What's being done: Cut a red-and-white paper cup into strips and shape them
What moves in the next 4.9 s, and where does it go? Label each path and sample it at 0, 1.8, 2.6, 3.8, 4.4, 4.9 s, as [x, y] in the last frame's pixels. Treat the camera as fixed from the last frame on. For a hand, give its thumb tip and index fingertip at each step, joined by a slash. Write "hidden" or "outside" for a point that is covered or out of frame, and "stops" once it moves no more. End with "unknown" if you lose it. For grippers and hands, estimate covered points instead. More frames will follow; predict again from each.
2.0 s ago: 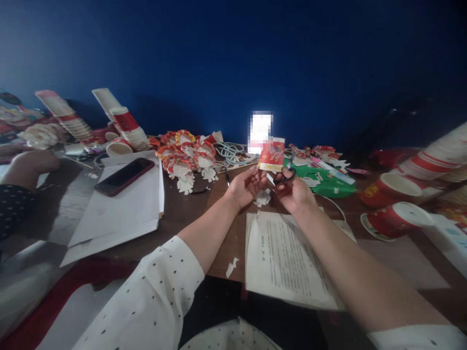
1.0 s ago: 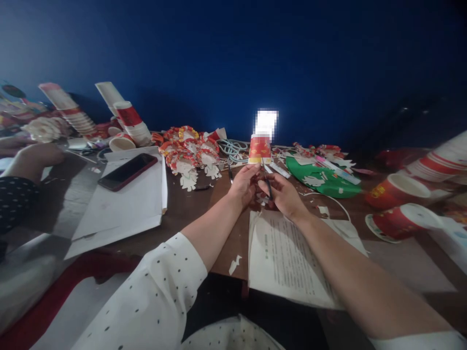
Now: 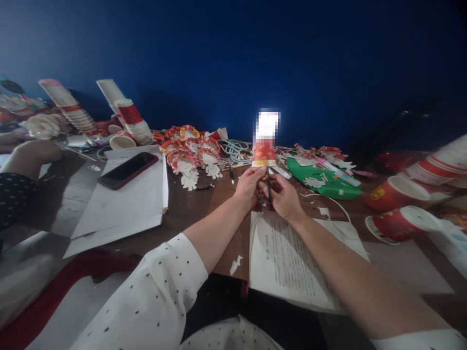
left hand: [268, 165]/[263, 172] [258, 168]/[261, 171] [253, 161]/[252, 164] [263, 163]/[263, 169] stops

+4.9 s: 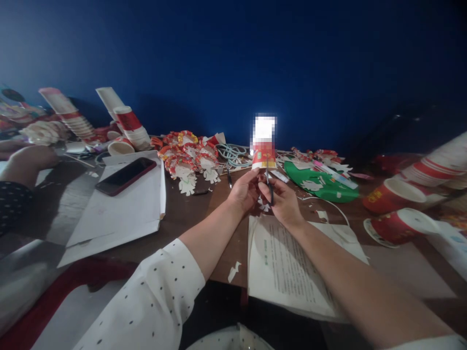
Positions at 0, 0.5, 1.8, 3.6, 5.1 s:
red-and-white paper cup: [264, 156] [262, 155] hidden [254, 162] hidden
black-handled scissors: [269, 186] [268, 186] [261, 200] [273, 182] [272, 185]
right hand: [260, 185]/[259, 182] [258, 187]/[258, 182] [256, 203]/[254, 194] [264, 183]/[265, 183] [263, 184]/[262, 184]

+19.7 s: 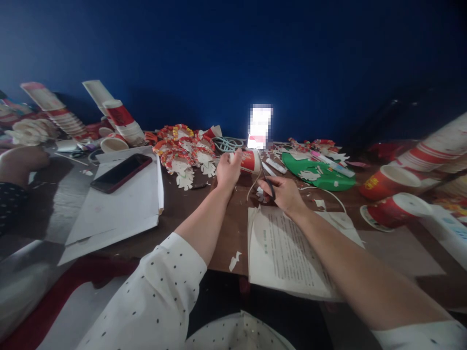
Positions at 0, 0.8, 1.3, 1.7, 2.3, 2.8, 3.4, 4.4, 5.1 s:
black-handled scissors: [268, 182] [270, 179] [273, 179] [271, 179] [272, 180] [271, 179] [273, 178] [295, 161] [294, 151]
left hand: [240, 149]/[238, 158] [243, 150]/[239, 158] [246, 152]/[243, 159] [244, 151]/[241, 156] [248, 153]/[243, 162] [247, 153]/[241, 158] [246, 153]/[241, 155] [250, 157]/[236, 152] [251, 160]/[237, 154]
right hand: [256, 180]/[257, 184] [258, 179]/[262, 187] [261, 177]/[262, 180] [260, 177]/[263, 185] [262, 176]/[263, 180] [259, 179]/[262, 182] [266, 174]/[265, 180] [285, 167]/[289, 162] [283, 156]/[285, 150]

